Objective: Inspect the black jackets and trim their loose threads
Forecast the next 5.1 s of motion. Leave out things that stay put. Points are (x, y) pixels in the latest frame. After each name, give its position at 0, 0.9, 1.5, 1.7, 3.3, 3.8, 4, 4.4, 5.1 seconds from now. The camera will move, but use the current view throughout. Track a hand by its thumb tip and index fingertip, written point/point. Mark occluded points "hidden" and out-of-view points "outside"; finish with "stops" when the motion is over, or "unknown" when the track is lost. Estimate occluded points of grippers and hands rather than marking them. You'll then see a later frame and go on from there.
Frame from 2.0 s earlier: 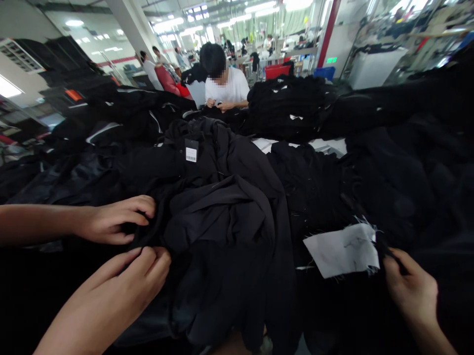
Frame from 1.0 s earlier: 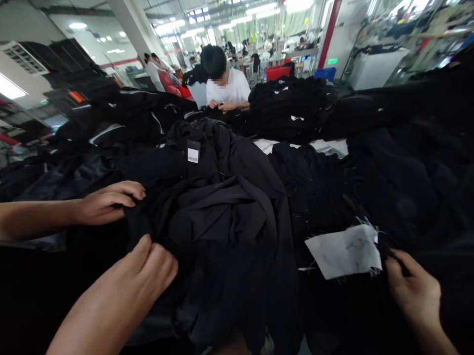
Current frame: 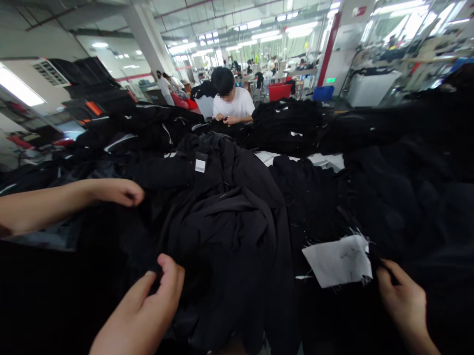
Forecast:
long black garment: (313, 202) (313, 202) (313, 202) (313, 202) (313, 202) (313, 202) (313, 202) (313, 202) (323, 207)
left hand: (156, 293)/(168, 266) (146, 289)/(172, 265) (160, 286)/(180, 264) (162, 285)/(182, 264) (146, 240)/(151, 238) (199, 334)/(207, 300) (215, 325)/(218, 292) (216, 322)/(220, 289) (212, 324)/(219, 289)
right hand: (379, 269)/(375, 263) (378, 268)/(376, 263) (378, 269)/(377, 263) (378, 269)/(376, 263) (377, 268)/(372, 259) (384, 266)/(372, 254) outside (471, 188)/(446, 172) (322, 188)/(329, 188)

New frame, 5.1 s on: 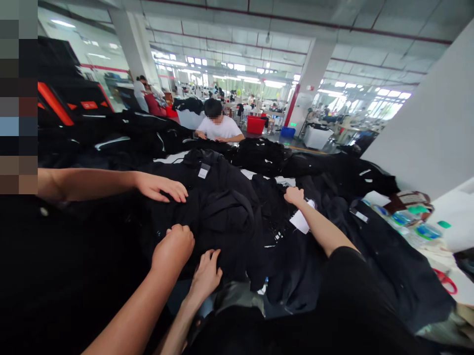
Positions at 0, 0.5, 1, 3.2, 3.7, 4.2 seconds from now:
long black garment: (280, 200) (282, 188) (266, 268) (347, 170) (322, 207) (297, 244)
left hand: (216, 268)/(219, 251) (226, 246)/(232, 237) (259, 247)/(263, 249) (259, 236)/(265, 234) unknown
right hand: (280, 191)/(283, 192) (306, 145)/(315, 152) (271, 260)/(274, 252) unknown

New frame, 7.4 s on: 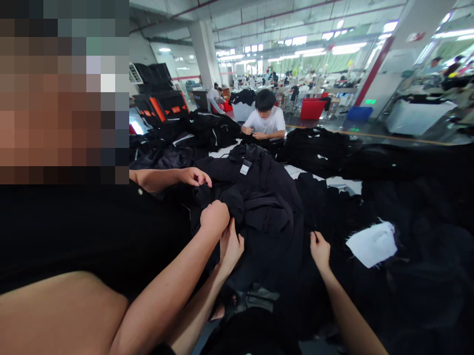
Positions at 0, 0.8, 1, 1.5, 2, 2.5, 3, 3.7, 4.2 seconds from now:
black jacket with hang tag: (261, 215) (263, 216) (263, 217) (249, 213) (243, 211) stops
left hand: (238, 235)/(233, 219) (249, 251)/(254, 239) (255, 234)/(254, 229) (252, 227)/(250, 217) (227, 251)/(230, 238) (221, 247)/(218, 234) (217, 228)/(222, 224) (213, 228)/(219, 223) (221, 259)/(217, 242)

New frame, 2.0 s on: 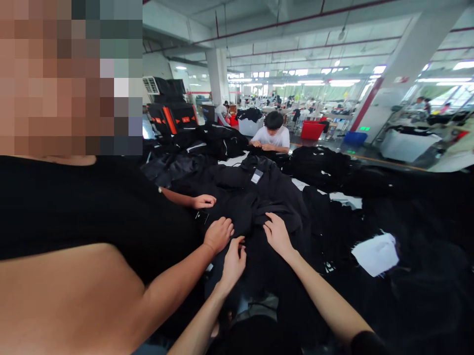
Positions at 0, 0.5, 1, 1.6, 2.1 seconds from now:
left hand: (242, 250)/(245, 239) (236, 246)/(234, 234) (231, 229)/(235, 226) (228, 229)/(233, 225) (238, 256)/(234, 240)

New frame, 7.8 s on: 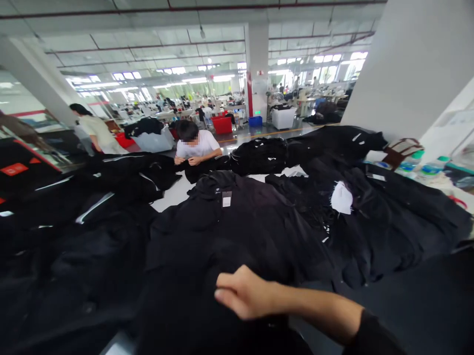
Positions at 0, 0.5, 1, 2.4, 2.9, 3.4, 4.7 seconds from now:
black jacket with hang tag: (222, 251) (234, 212) (222, 232) (204, 235) (218, 238) (209, 221) hidden
right hand: (217, 297)/(227, 300) (277, 155)/(275, 166) (255, 213)/(253, 212) (313, 205)/(312, 205) unknown

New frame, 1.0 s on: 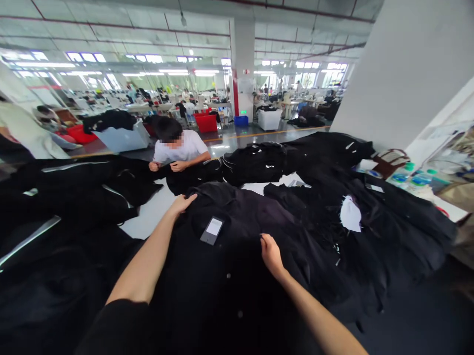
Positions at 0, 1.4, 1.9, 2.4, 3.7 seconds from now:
black jacket with hang tag: (226, 271) (209, 296) (218, 276) (211, 267) hidden
left hand: (199, 197)/(194, 203) (225, 261)/(238, 255) (194, 206)/(190, 199) (211, 247)/(222, 247) unknown
right hand: (264, 239)/(260, 237) (348, 240)/(347, 241) unknown

